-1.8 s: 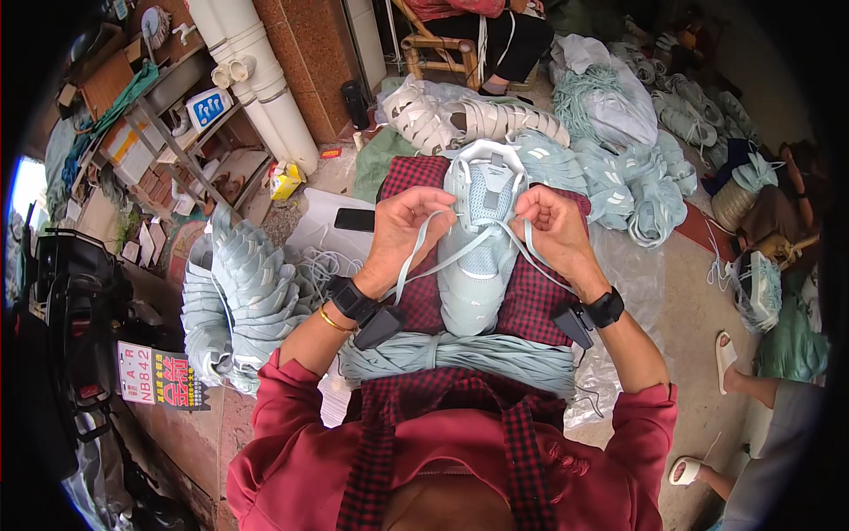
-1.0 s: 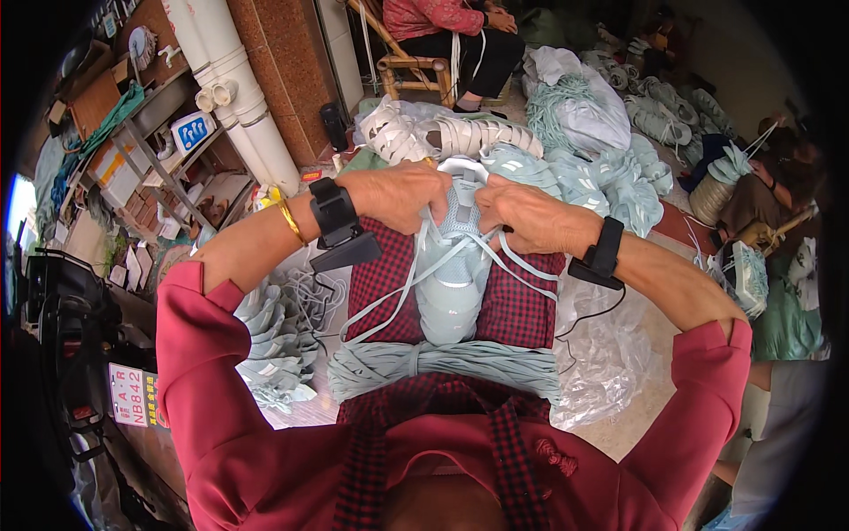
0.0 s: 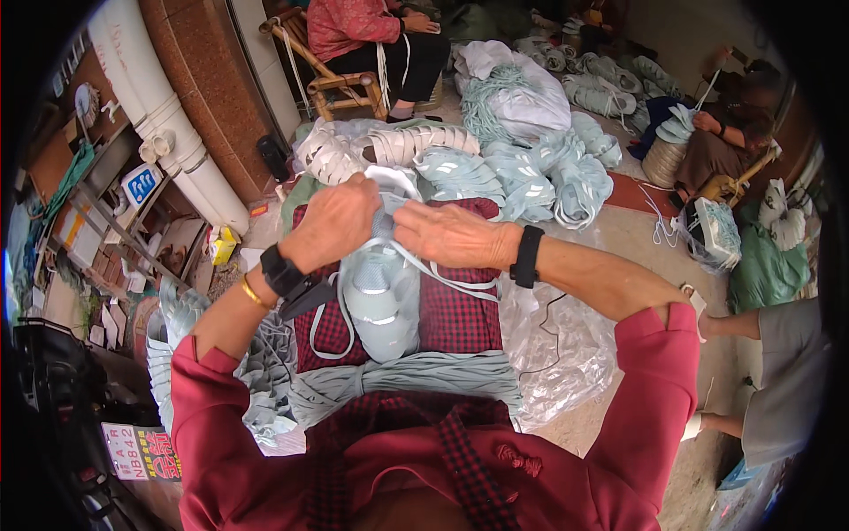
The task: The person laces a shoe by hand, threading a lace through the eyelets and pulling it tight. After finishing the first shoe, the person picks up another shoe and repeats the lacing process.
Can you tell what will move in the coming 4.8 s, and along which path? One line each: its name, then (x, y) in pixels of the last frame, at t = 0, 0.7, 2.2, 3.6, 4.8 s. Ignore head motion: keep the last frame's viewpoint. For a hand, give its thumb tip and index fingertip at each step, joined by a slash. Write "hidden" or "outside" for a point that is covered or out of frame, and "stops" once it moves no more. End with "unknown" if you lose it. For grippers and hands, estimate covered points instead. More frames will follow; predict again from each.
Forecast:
light blue flat shoelace: (385, 247) (399, 253) (400, 254) (406, 252) (385, 245)
left hand: (373, 204)/(370, 204) (375, 221)/(372, 222) (402, 218)/(406, 208) (409, 223)/(415, 214) (183, 260)/(181, 258)
right hand: (413, 246)/(414, 235) (397, 209)/(404, 216) (407, 225)/(396, 221) (407, 229)/(399, 201) (575, 176)/(564, 179)

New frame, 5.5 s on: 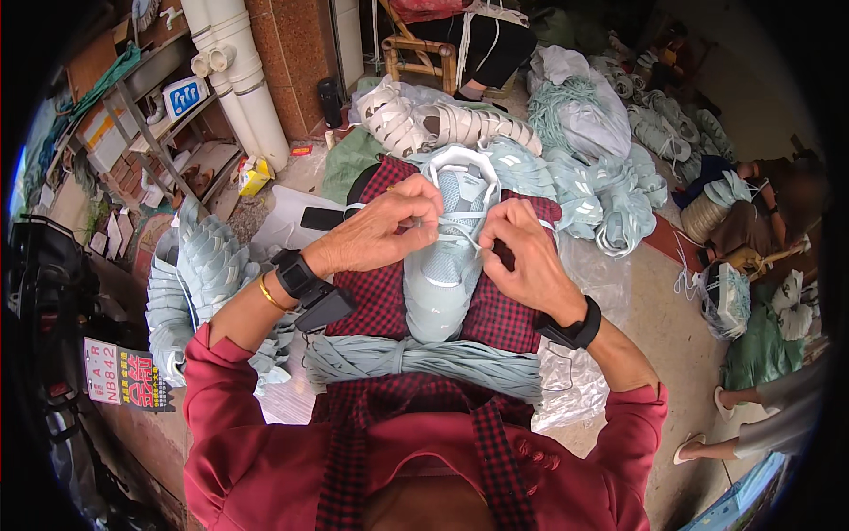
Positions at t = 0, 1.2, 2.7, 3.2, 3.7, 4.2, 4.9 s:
light blue flat shoelace: (456, 226) (450, 222) (450, 221) (439, 219) (448, 228) (466, 213) (464, 222)
left hand: (432, 243)/(429, 231) (424, 235)/(430, 206) (418, 228)/(429, 210) (380, 178)/(376, 176) (424, 251)/(429, 234) (424, 229)/(428, 213) (434, 216)/(408, 211)
right hand: (489, 251)/(492, 243) (474, 225)/(480, 214) (477, 234)/(477, 226) (467, 233)/(471, 225) (471, 225)/(471, 220) (543, 203)/(536, 208) (516, 220)/(515, 235)

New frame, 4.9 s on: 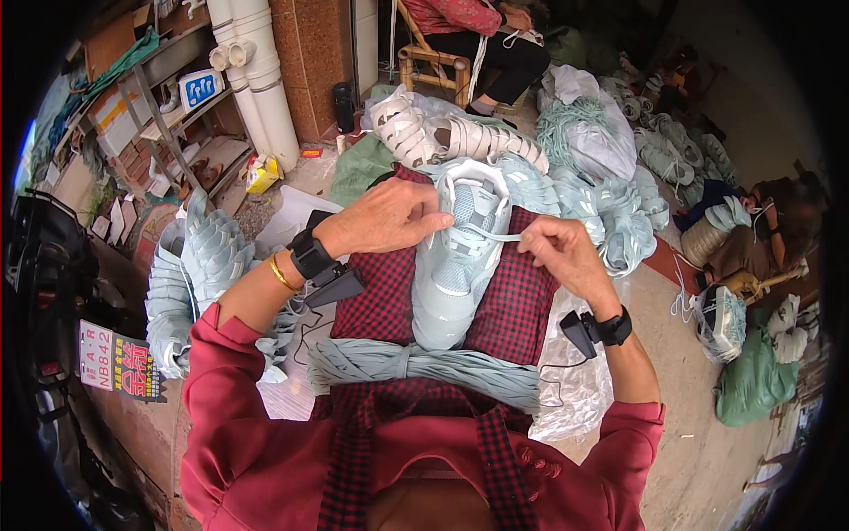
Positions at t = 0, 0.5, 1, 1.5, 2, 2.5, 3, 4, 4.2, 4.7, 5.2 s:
light blue sneaker upper: (459, 254) (461, 249) (456, 252) (458, 256) (457, 255) (456, 256) (459, 251) (446, 256) (480, 256) (465, 249) (459, 257)
light blue flat shoelace: (475, 232) (478, 213) (475, 229) (479, 247) (466, 247) (461, 255) (458, 252) (438, 238) (477, 250) (464, 242) (457, 240)
left hand: (447, 225)/(421, 218) (431, 201)/(417, 221) (465, 214)/(450, 194) (469, 224)/(455, 195) (430, 234)/(413, 238) (426, 258)/(417, 247) (430, 274)/(421, 269) (393, 262)/(377, 262) (433, 240)/(419, 238) (415, 241)/(416, 216) (325, 194)/(327, 189)
right hand: (525, 234)/(523, 248) (536, 226)/(538, 239) (491, 237)/(500, 212) (506, 255)/(512, 240) (511, 253)/(520, 257) (492, 250)/(499, 256) (474, 265)/(491, 243) (453, 253)/(470, 239) (520, 250)/(526, 253) (517, 251)/(522, 251) (569, 263)/(573, 260)

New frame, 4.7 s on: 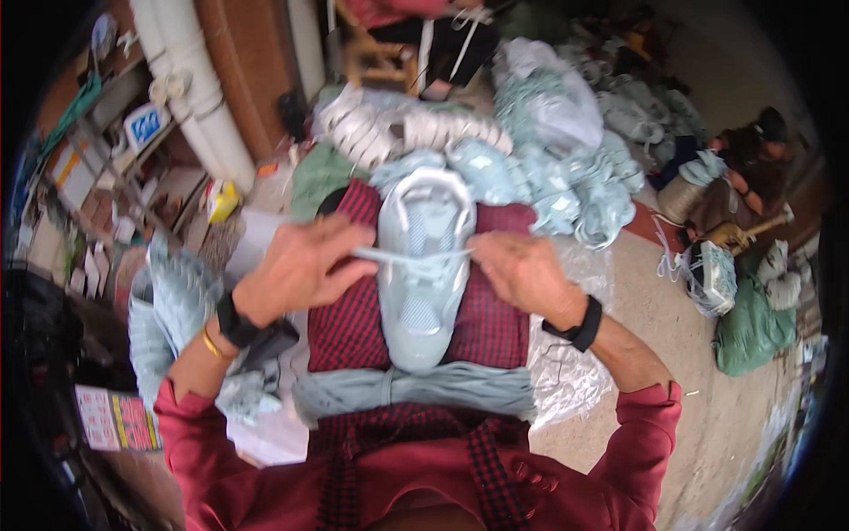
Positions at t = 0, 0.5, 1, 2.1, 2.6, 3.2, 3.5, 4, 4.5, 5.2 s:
light blue sneaker upper: (423, 269) (419, 277) (429, 288) (423, 275) (420, 282) (413, 285) (416, 282) (411, 270) (421, 294) (419, 285)
light blue flat shoelace: (422, 260) (415, 257) (422, 266) (428, 264) (437, 271) (443, 270) (450, 265) (431, 259) (383, 271) (434, 261)
left hand: (370, 269)/(365, 243) (272, 234)/(271, 229) (105, 257)/(106, 249) (377, 205)/(387, 193) (421, 252)/(427, 249) (425, 257)/(434, 253) (423, 249)/(431, 242) (367, 220)/(371, 212) (342, 229)/(350, 228) (403, 266)/(416, 242)
right hand: (481, 257)/(486, 256) (540, 256)/(543, 253) (642, 263)/(643, 258) (516, 228)/(515, 221) (464, 260)/(466, 256) (450, 268)/(451, 244) (456, 261)/(446, 234) (453, 255)/(451, 240) (388, 248)/(385, 230) (457, 251)/(455, 249)

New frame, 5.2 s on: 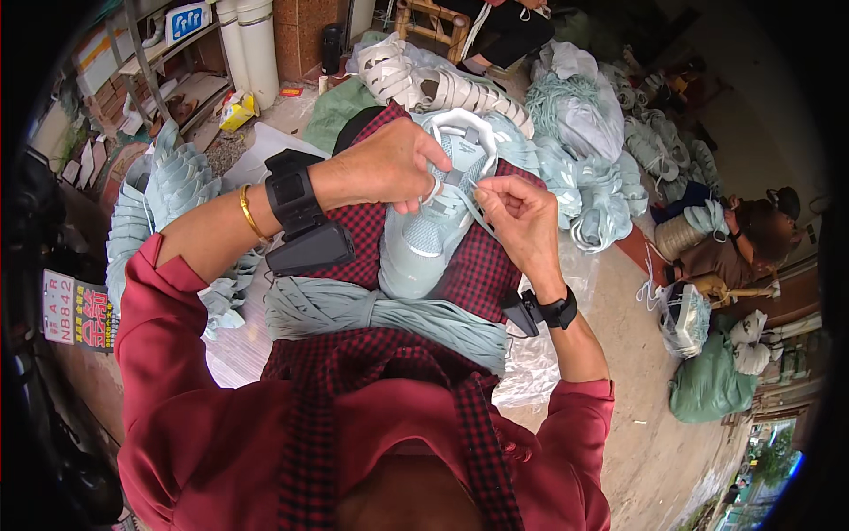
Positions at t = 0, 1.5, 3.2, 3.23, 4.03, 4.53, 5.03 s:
light blue sneaker upper: (435, 212) (430, 219) (415, 206) (413, 206) (423, 213) (430, 211) (431, 207)
light blue flat shoelace: (455, 195) (450, 192) (389, 175) (388, 175) (423, 198) (435, 197) (439, 193)
left hand: (426, 188)/(443, 173) (430, 172)/(441, 169) (352, 133)/(356, 128) (353, 136)/(358, 129) (406, 176)/(409, 165) (416, 176)/(415, 165) (415, 182)/(419, 171)
right hand: (479, 193)/(476, 192) (465, 192)/(474, 180) (422, 141)/(427, 142) (419, 143)/(423, 143) (441, 175)/(439, 169) (446, 181)/(448, 175) (445, 180)/(447, 173)

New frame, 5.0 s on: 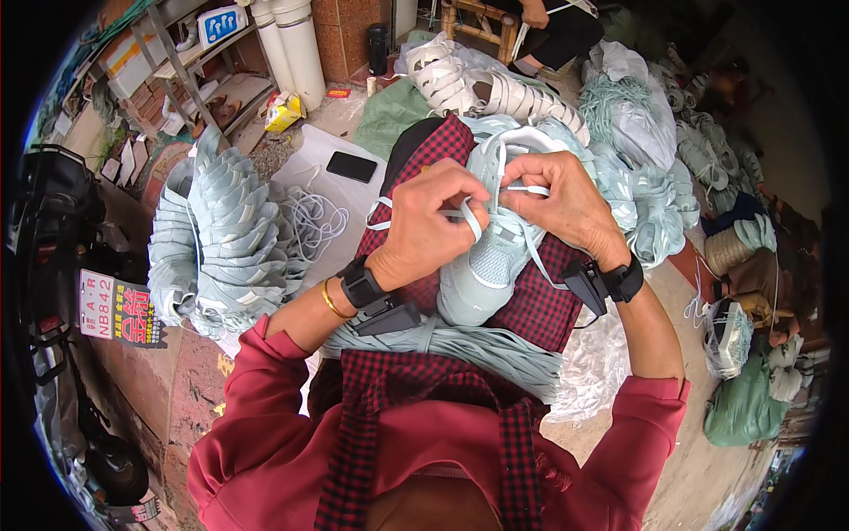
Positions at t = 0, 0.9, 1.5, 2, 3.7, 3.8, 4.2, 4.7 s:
light blue flat shoelace: (501, 216) (514, 217) (507, 226) (496, 222) (517, 224) stops
left hand: (475, 204)/(480, 193) (481, 177)/(514, 160) (461, 142)/(474, 153) (446, 139)/(463, 147) (501, 136)/(524, 155) (499, 143)/(521, 160) (501, 189)/(507, 187) (496, 199)/(494, 196)
right hand: (508, 202)/(509, 194) (625, 194)/(630, 188) (616, 510)/(608, 484) outside/(609, 525) (571, 236)/(568, 224) (572, 238)/(569, 225) (578, 209)/(577, 196) (561, 213)/(561, 198)

